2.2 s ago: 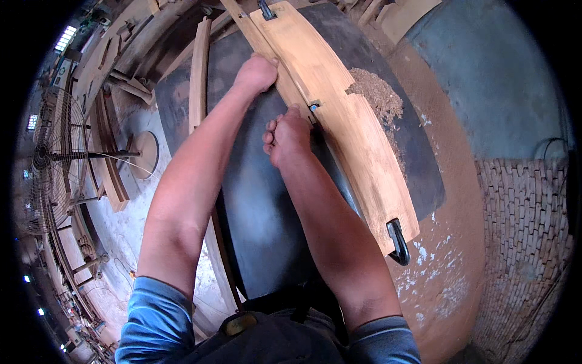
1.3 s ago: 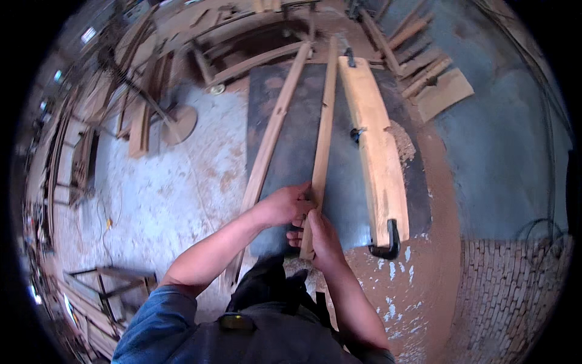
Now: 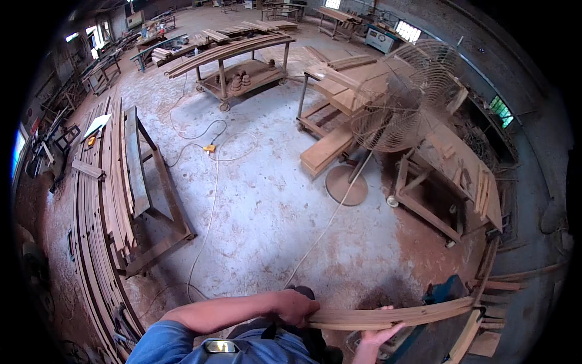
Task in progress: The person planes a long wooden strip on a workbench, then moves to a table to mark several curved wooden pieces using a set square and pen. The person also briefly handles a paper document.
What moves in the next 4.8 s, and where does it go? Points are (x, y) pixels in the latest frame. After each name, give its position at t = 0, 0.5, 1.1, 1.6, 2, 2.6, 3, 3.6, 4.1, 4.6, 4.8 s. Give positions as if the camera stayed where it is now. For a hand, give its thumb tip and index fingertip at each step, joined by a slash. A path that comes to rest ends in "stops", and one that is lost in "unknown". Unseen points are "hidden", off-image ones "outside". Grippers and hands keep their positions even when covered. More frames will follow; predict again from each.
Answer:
long wooden strip: (400, 318) (399, 139) (208, 46) (228, 52) (243, 37) (303, 30) (323, 32) (351, 37) (356, 44) (352, 50) (353, 52)
long notched wooden strip: (400, 314) (412, 171) (214, 41) (241, 39) (258, 27) (308, 27) (327, 30) (352, 37) (357, 44) (353, 50) (354, 52)
left hand: (306, 322)/(310, 311) (289, 188)/(296, 173) (254, 51)/(241, 47) (241, 26)/(241, 28) (246, 14)/(249, 17) (309, 17)/(312, 20) (325, 21)/(327, 25) (349, 37)/(350, 39) (328, 48)/(328, 48) (349, 44)/(347, 46) (350, 47)/(348, 49)
right hand: (408, 322)/(396, 308) (390, 128)/(372, 111) (248, 59)/(254, 56) (258, 46)/(262, 41) (282, 43)/(284, 42) (326, 42)/(330, 45) (345, 39)/(346, 43) (362, 42)/(361, 44) (362, 49)/(362, 51) (357, 55)/(358, 58) (359, 58)/(360, 62)

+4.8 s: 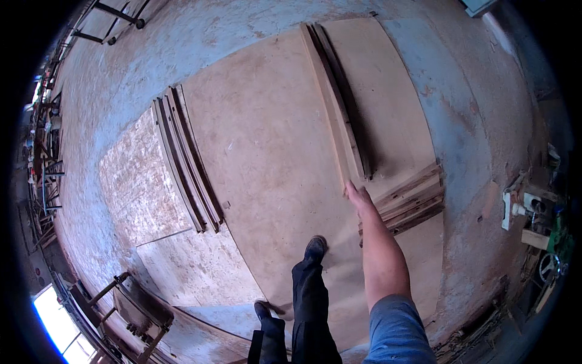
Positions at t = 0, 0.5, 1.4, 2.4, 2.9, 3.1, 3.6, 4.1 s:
long wooden strip: (329, 111) (302, 114) hidden hidden hidden hidden hidden hidden
long notched wooden strip: (336, 109) (317, 110) hidden hidden hidden hidden hidden hidden
left hand: outside (235, 352)/(236, 347) outside outside unknown
right hand: (347, 182)/(353, 187) (340, 310)/(346, 312) (181, 294)/(191, 294) (163, 354)/(166, 351) outside outside outside outside

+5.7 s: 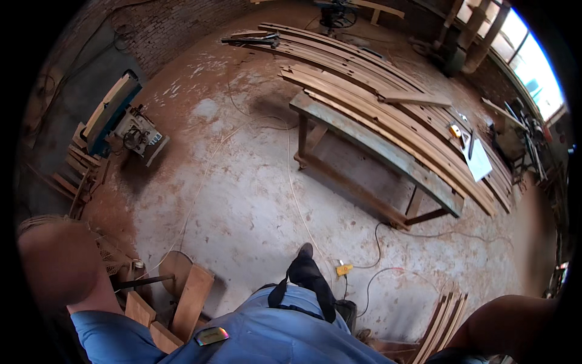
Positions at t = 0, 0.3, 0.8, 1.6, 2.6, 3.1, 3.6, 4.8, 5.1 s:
left hand: outside (93, 105)/(123, 58) (98, 63)/(108, 47) (121, 158)/(123, 159) (120, 181)/(123, 181) (179, 132)/(180, 136) (229, 50)/(231, 51) (250, 49)/(249, 49) (248, 47)/(248, 48)
right hand: outside/(478, 302) (334, 117)/(314, 86) (213, 84)/(218, 84) (216, 111)/(219, 112) (215, 127)/(220, 134) (246, 173)/(246, 177) (236, 224)/(236, 229) (249, 203)/(251, 203) (254, 168)/(255, 173)

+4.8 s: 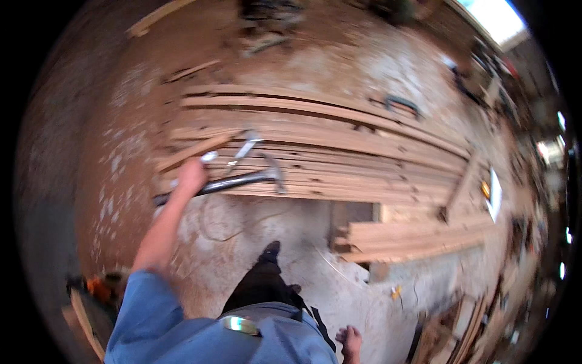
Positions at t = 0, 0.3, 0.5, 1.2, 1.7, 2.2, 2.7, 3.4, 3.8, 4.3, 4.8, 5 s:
short wooden block: (198, 150) (198, 150) (197, 151) (209, 145) (198, 130) (391, 252) (415, 263) stops
small steel ruler: hidden hidden hidden hidden hidden (372, 261) (427, 263) (475, 260) (478, 237) (480, 223) stops
left hand: (204, 171)/(201, 169) (195, 163)/(193, 162) (195, 162)/(194, 157) (188, 144)/(186, 136) (176, 141)/(176, 132) (359, 256)/(359, 246) (398, 263)/(398, 257) (470, 240)/(467, 244) (453, 233)/(449, 233) (451, 216)/(452, 207) (448, 193)/(451, 178) (450, 195)/(451, 183)
right hand: (339, 334)/(341, 333) (339, 324)/(337, 322) (335, 325)/(330, 327) (342, 323)/(338, 322) (346, 327)/(341, 326) (364, 327)/(358, 324) (376, 353)/(372, 351) (458, 269)/(454, 265) (466, 244)/(464, 245) (471, 229)/(472, 226) (481, 192)/(482, 189) (480, 191)/(481, 189)

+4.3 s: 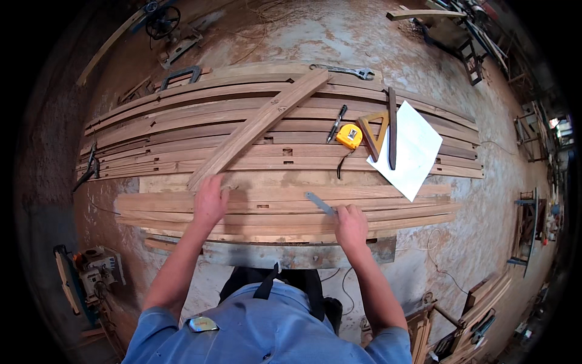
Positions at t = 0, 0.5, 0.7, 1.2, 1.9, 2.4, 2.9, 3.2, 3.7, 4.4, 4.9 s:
small steel ruler: (322, 205) (328, 208) (328, 208) (328, 208) (328, 208) (328, 208) (328, 208) (328, 208) (331, 204) (335, 183) (335, 183)
short curved wooden piece: (264, 126) (263, 125) (265, 132) (251, 177) (243, 187) (241, 183) (244, 184) (248, 195) (253, 226) stops
yellow triangular set square: (375, 132) (376, 126) (376, 126) (372, 145) (263, 172) (243, 177) (249, 169) (244, 182) (259, 215) (273, 211) (273, 210)
black pen: (337, 123) (337, 123) (337, 123) (337, 123) (337, 123) (337, 123) (343, 109) (362, 154) (345, 225) (367, 235) (332, 238)
left hand: (226, 190)/(222, 175) (242, 155)/(237, 132) (244, 158)/(243, 139) (210, 212)/(212, 193) (205, 214)/(199, 193) (257, 206)/(255, 191) (263, 195)/(262, 182) (256, 211)/(257, 201) (267, 243)/(267, 235) (279, 240)/(280, 231) (279, 241)/(281, 232)
right hand: (338, 215)/(341, 209) (369, 145)/(375, 140) (370, 145)/(376, 141) (371, 158)/(373, 155) (285, 205)/(280, 197) (302, 148)/(306, 127) (337, 112)/(348, 112) (353, 159)/(357, 158) (352, 229)/(350, 221) (378, 218)/(356, 226) (315, 235)/(318, 227)

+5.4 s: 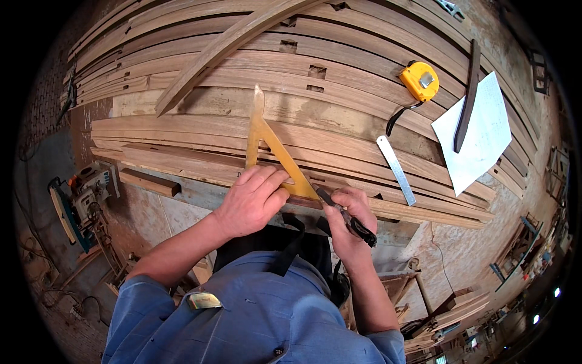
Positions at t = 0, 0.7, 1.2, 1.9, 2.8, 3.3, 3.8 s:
yellow triangular set square: (275, 157) (274, 158) (274, 158) (276, 159) (352, 182) (361, 183) (361, 185)
black pen: (346, 217) (345, 216) (347, 213) (367, 218) (423, 216) (399, 206) hidden
right hand: (325, 208)/(333, 200) (324, 207)/(332, 197) (324, 205)/(333, 195) (346, 208)/(350, 203) (415, 210)/(416, 188) (385, 202)/(381, 184) unknown

